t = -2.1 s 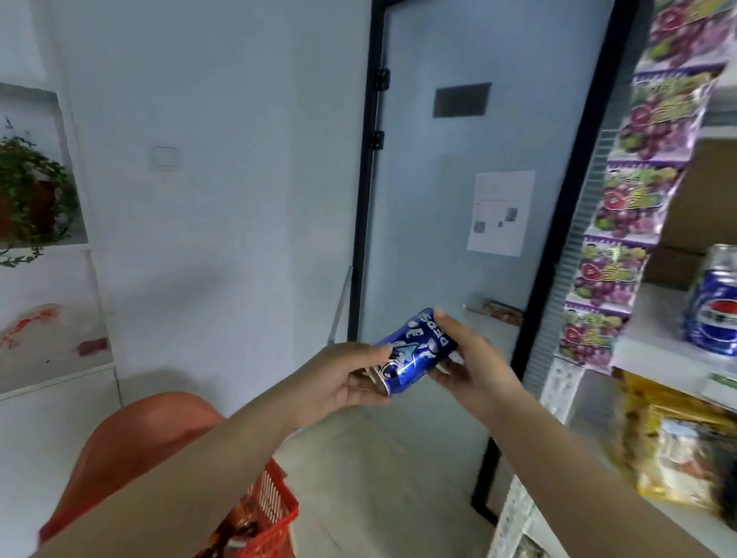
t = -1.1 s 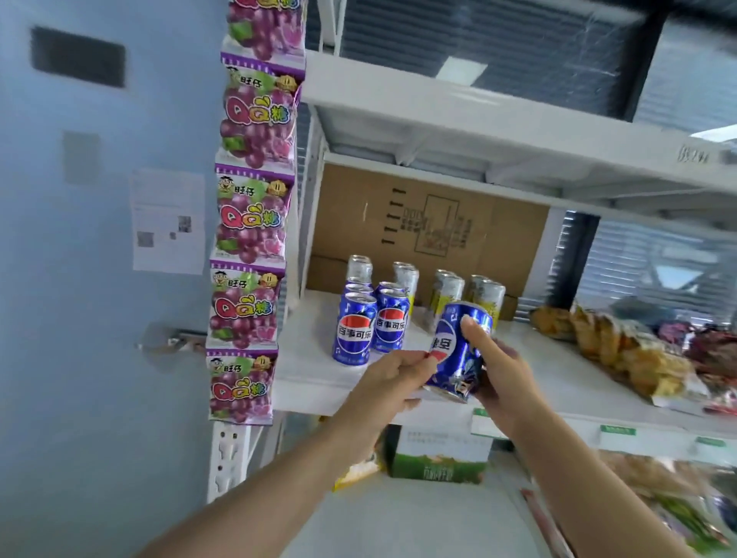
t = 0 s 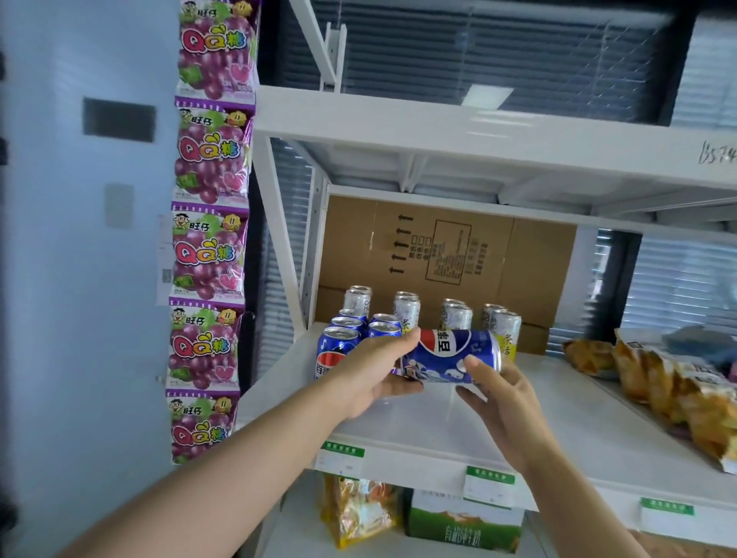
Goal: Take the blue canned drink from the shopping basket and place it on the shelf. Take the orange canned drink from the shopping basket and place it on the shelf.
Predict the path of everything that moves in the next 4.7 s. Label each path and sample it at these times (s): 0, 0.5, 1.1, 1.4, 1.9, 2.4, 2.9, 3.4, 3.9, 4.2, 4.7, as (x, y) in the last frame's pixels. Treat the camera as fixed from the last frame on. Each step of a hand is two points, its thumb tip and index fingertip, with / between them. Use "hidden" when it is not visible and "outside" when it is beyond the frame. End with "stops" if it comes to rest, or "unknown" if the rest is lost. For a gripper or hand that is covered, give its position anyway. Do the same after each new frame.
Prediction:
blue Pepsi can: (451, 356) (424, 384) (389, 385) (378, 379) (376, 374) (372, 375) (366, 379) stops
left hand: (424, 332)/(428, 343) (431, 366)/(437, 336) (391, 355)/(407, 346) (378, 349)/(394, 340) (375, 345)/(393, 336) (377, 348)/(391, 336) (338, 303)/(342, 293) (266, 456)/(272, 452) outside unknown
right hand: (466, 363)/(461, 350) (394, 429)/(425, 385) (379, 410)/(398, 383) (365, 399)/(391, 376) (365, 394)/(386, 377) (373, 397)/(385, 376) (411, 377)/(411, 377) (345, 474)/(333, 485) outside unknown

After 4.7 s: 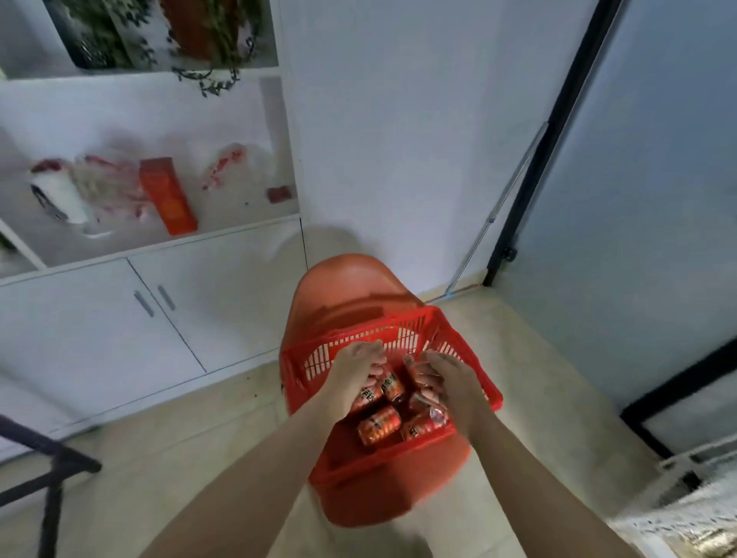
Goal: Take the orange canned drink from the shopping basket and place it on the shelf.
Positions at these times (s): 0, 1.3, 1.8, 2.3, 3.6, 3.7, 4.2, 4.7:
orange Mirinda can: (365, 397) (355, 403) (362, 370) (410, 319) hidden hidden hidden hidden
left hand: (382, 343)/(384, 351) (342, 391)/(342, 404) (345, 359)/(352, 369) (397, 302)/(390, 322) unknown
right hand: (425, 355)/(417, 359) (363, 376)/(364, 386) (367, 354)/(379, 356) (427, 302)/(438, 309) unknown

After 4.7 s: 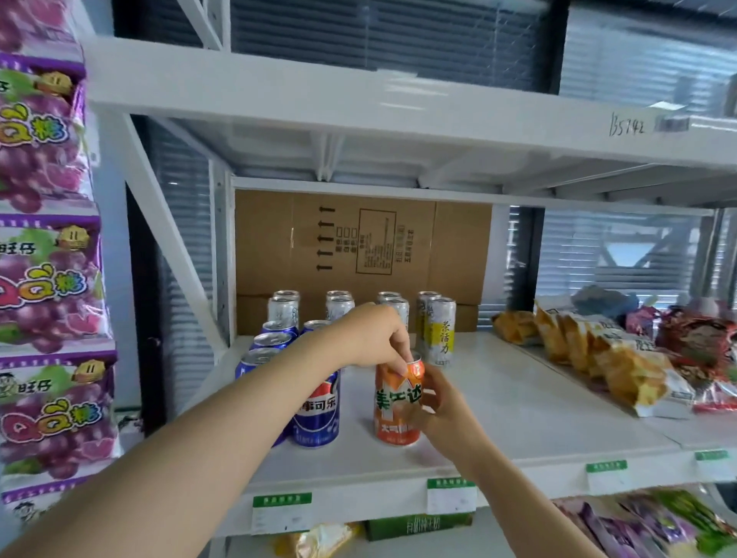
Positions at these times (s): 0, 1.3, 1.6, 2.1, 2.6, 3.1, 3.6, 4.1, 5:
orange Mirinda can: (398, 400) (358, 358) stops
left hand: (407, 368)/(411, 362) (365, 331)/(366, 327) (365, 332)/(365, 326) (370, 310)/(363, 304) (321, 309)/(331, 307) outside/(234, 547) unknown
right hand: (396, 403)/(404, 367) (357, 377)/(363, 349) (357, 378)/(365, 349) (376, 356)/(381, 347) (383, 359)/(372, 363) outside unknown

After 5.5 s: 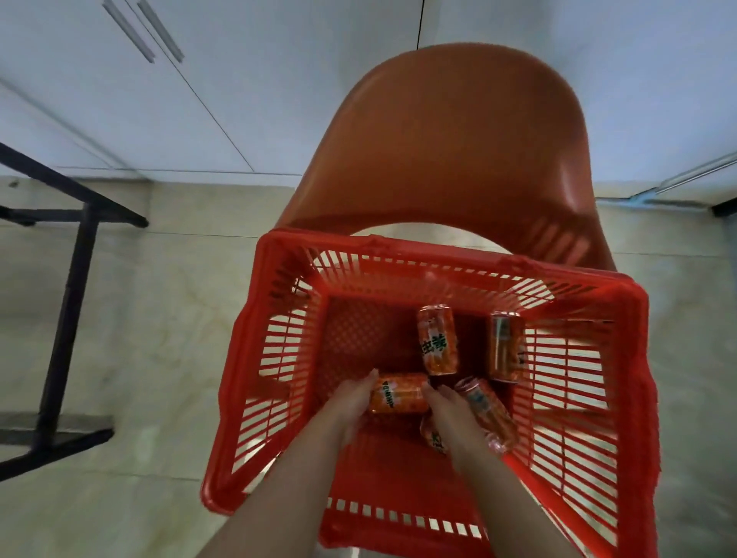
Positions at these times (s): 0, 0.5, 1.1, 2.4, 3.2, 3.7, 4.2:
left hand: (379, 373)/(387, 388) (378, 349)/(372, 360) unknown

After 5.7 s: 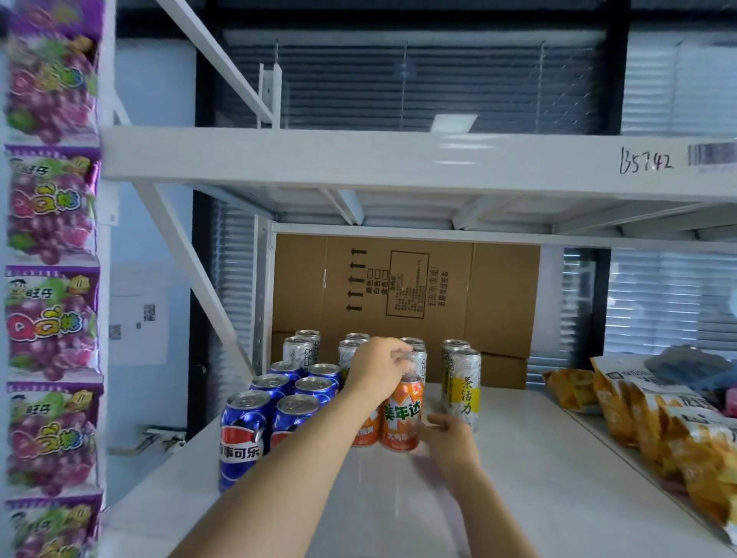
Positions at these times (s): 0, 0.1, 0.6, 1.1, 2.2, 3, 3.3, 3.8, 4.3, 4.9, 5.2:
left hand: (412, 362)/(413, 346) (408, 361)/(406, 349) (336, 355)/(340, 348) unknown
right hand: (409, 424)/(422, 422) (420, 420)/(432, 422) (375, 376)/(378, 366) outside unknown

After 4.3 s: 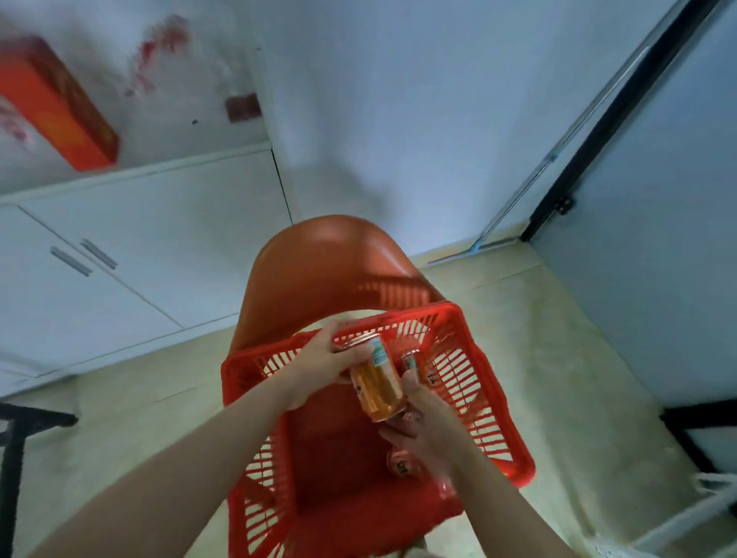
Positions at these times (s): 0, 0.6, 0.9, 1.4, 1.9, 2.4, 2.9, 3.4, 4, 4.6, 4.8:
orange Mirinda can: (375, 376) outside hidden hidden hidden hidden hidden hidden hidden hidden hidden
left hand: (373, 351)/(365, 328) outside unknown

